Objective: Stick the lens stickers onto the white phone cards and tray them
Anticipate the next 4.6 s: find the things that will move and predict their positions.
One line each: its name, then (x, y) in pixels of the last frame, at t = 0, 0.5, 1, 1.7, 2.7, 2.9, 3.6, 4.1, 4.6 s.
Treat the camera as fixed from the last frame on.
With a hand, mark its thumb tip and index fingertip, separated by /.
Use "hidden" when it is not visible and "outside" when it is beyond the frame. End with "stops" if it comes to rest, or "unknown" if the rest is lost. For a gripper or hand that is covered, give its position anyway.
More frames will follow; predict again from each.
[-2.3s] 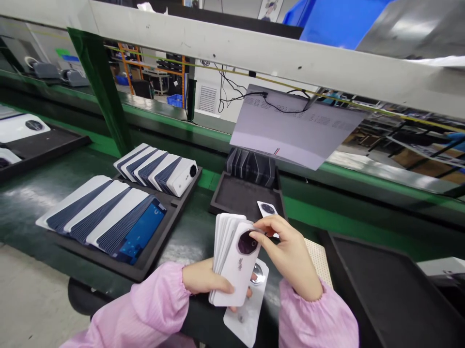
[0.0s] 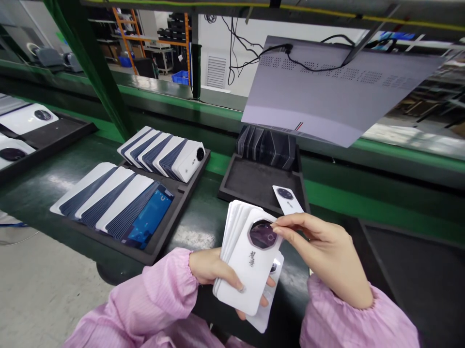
fanned stack of white phone cards: (246, 257) (245, 257) (245, 254) (228, 232) (242, 249) (239, 246) (240, 249) (246, 257) (246, 258)
white phone card: (251, 260) (251, 260) (251, 257) (263, 282) (268, 295) stops
white phone card: hidden hidden hidden (233, 238) (250, 258) (246, 251) (244, 251) (252, 260) (251, 261)
round clear lens sticker: (262, 234) (262, 235) (261, 232) (272, 256) hidden hidden hidden hidden hidden
round clear lens sticker: hidden hidden hidden (239, 204) (263, 236) (257, 228) (287, 272) (265, 240) (278, 247)
left hand: (245, 293)/(274, 273) (245, 292)/(273, 274) (245, 289)/(270, 273) (235, 262)/(258, 242) (244, 290)/(264, 267) (241, 279)/(265, 256) (238, 282)/(269, 271) (244, 296)/(275, 284) (242, 292)/(276, 287)
right hand: (276, 227)/(275, 229) (276, 228)/(274, 229) (258, 231)/(260, 207) (272, 254)/(271, 243) (268, 223)/(273, 227) (270, 240)/(269, 249) (321, 283)/(306, 281) (285, 239)/(278, 241) (298, 249)/(292, 251)

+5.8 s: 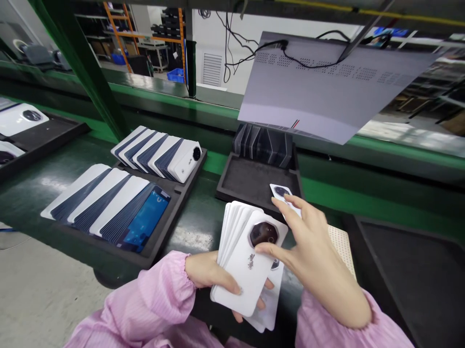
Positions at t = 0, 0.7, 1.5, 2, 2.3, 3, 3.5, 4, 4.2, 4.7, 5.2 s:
fanned stack of white phone cards: (245, 258) (232, 242) (236, 251) (239, 256) (238, 255) (245, 256) (247, 258) (243, 250) (244, 253) (242, 254) (238, 247)
white phone card: (251, 263) (262, 284) (271, 296) stops
white phone card: hidden (237, 242) (245, 254) (245, 256) (243, 254) (248, 259) (250, 260) (248, 252) (249, 255) (248, 257) (349, 224)
round clear lens sticker: (264, 235) (270, 255) hidden hidden hidden hidden hidden hidden hidden hidden hidden
round clear lens sticker: hidden (244, 214) (256, 238) (258, 270) (271, 259) (297, 238) (294, 235) (283, 237) (261, 232) (258, 228) (385, 220)
left hand: (244, 297)/(274, 284) (235, 279)/(262, 261) (245, 304)/(259, 270) (238, 296)/(262, 275) (238, 289)/(268, 275) (244, 292)/(275, 282) (246, 292)/(275, 281) (243, 286)/(270, 272) (245, 290)/(272, 276) (244, 292)/(269, 268) (239, 282)/(263, 265)
right hand: (259, 239)/(267, 207) (274, 244)/(274, 242) (262, 224)/(265, 229) (277, 281)/(272, 287) unknown

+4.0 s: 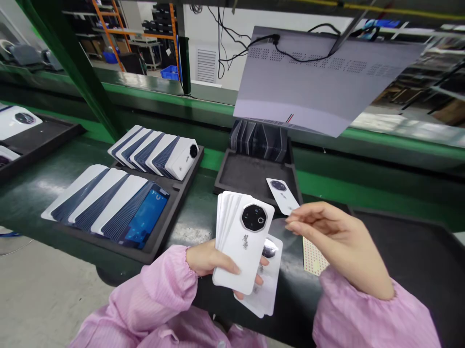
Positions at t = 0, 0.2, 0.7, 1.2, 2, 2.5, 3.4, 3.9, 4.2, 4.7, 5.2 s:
white phone card: (246, 244) (246, 247) (245, 248) (338, 213) (265, 282) stops
white phone card: hidden hidden hidden (241, 239) (242, 243) (245, 245) (244, 246) (245, 247) (246, 249) stops
round clear lens sticker: (277, 227) (256, 223) (254, 220) (370, 207) hidden hidden hidden hidden hidden hidden hidden
round clear lens sticker: hidden hidden hidden (250, 214) (251, 220) (257, 227) (286, 264) (294, 231) (256, 227) stops
left hand: (241, 274)/(266, 261) (242, 278)/(268, 264) (242, 279)/(265, 257) (237, 271)/(259, 255) (239, 276)/(258, 255) (243, 277)/(257, 258) (240, 279)/(266, 265) (243, 281)/(268, 270) (241, 281)/(267, 266) (242, 283)/(268, 271) (242, 284)/(268, 271)
right hand: (290, 225)/(292, 219) (270, 214)/(270, 212) (257, 221)/(260, 203) (359, 206)/(361, 196) (263, 212)/(265, 210) (263, 214)/(267, 220) (316, 260)/(305, 264) (323, 232)/(325, 227) (278, 223)/(273, 225) (276, 221)/(273, 223) (271, 222)/(267, 223)

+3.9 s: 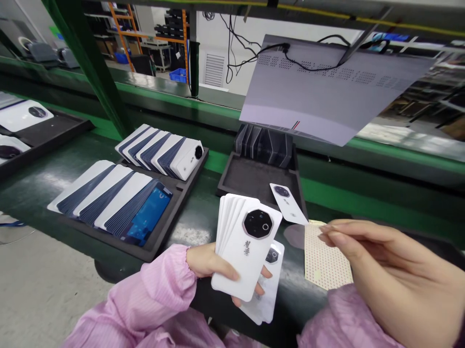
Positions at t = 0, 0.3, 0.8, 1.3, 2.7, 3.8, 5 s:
white phone card: (247, 249) (248, 251) (248, 252) (249, 254) (265, 287) stops
white phone card: hidden hidden hidden hidden (242, 245) (241, 244) (247, 253)
round clear lens sticker: (299, 235) (260, 229) (260, 229) (262, 231) hidden hidden hidden
round clear lens sticker: hidden hidden hidden hidden (251, 222) (281, 286) (258, 229)
left hand: (244, 283)/(270, 273) (243, 283)/(269, 270) (243, 285)/(269, 274) (244, 286)/(270, 274) (241, 278)/(259, 261) (240, 274)/(265, 266) (242, 284)/(269, 279)
right hand: (329, 237)/(331, 232) (282, 226)/(277, 228) (280, 224)/(277, 226) (275, 225)/(271, 226) (268, 220)/(268, 214) (310, 282)/(301, 280) (277, 222)/(270, 222)

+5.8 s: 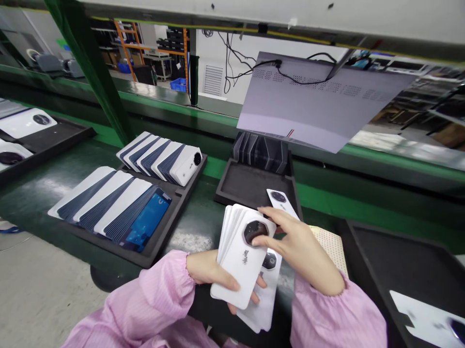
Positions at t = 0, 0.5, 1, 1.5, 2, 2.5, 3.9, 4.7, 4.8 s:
fanned stack of white phone cards: (240, 256) (231, 251) (233, 250) (235, 253) (232, 246) (237, 251) (235, 244) (237, 249) (238, 249)
white phone card: (245, 259) (264, 236) (260, 287) (260, 290) (260, 290) (260, 290) (260, 290) hidden hidden
white phone card: hidden hidden (238, 250) (242, 255) (236, 247) (241, 252) (316, 252) (261, 291) (261, 291)
round clear lens sticker: (256, 233) (285, 215) (267, 255) hidden hidden hidden hidden hidden hidden
round clear lens sticker: hidden hidden (244, 224) (250, 235) (251, 304) (283, 253) (346, 241) hidden hidden
round clear lens sticker: hidden hidden hidden hidden hidden hidden (246, 219) (253, 231) (254, 234)
left hand: (242, 292)/(264, 281) (242, 289)/(263, 270) (237, 284)/(260, 272) (242, 289)/(258, 276) (238, 277)/(257, 268) (240, 282)/(263, 277) (238, 275)/(260, 266) (245, 283)/(257, 270) (245, 282)/(257, 269)
right hand: (256, 230)/(261, 212) (291, 224)/(295, 213) (272, 244)/(275, 237) (257, 223)/(259, 224) (272, 293)/(270, 306) (293, 244)/(290, 243) (326, 243)/(323, 230) (259, 221)/(261, 222) (260, 222)/(263, 226)

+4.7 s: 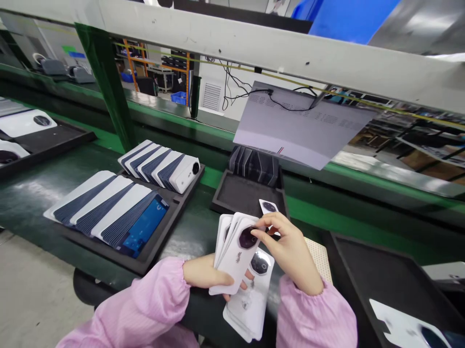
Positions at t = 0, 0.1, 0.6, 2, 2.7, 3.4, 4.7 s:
white phone card: (238, 257) (238, 258) (238, 256) (237, 253) (239, 261) (242, 257) (255, 293)
round clear lens sticker: (248, 237) (249, 240) (247, 234) (270, 242) (251, 239) (255, 233) hidden
left hand: (240, 286)/(252, 276) (241, 286)/(251, 275) (238, 286)/(256, 277) (236, 280)/(256, 275) (237, 289)/(255, 285) (240, 289)/(256, 279) (241, 286)/(252, 276)
right hand: (254, 228)/(255, 228) (254, 229)/(257, 232) (279, 263)/(279, 270) (279, 238)/(280, 235) (260, 233)/(260, 229) (251, 235)/(255, 218) (255, 230)/(259, 235)

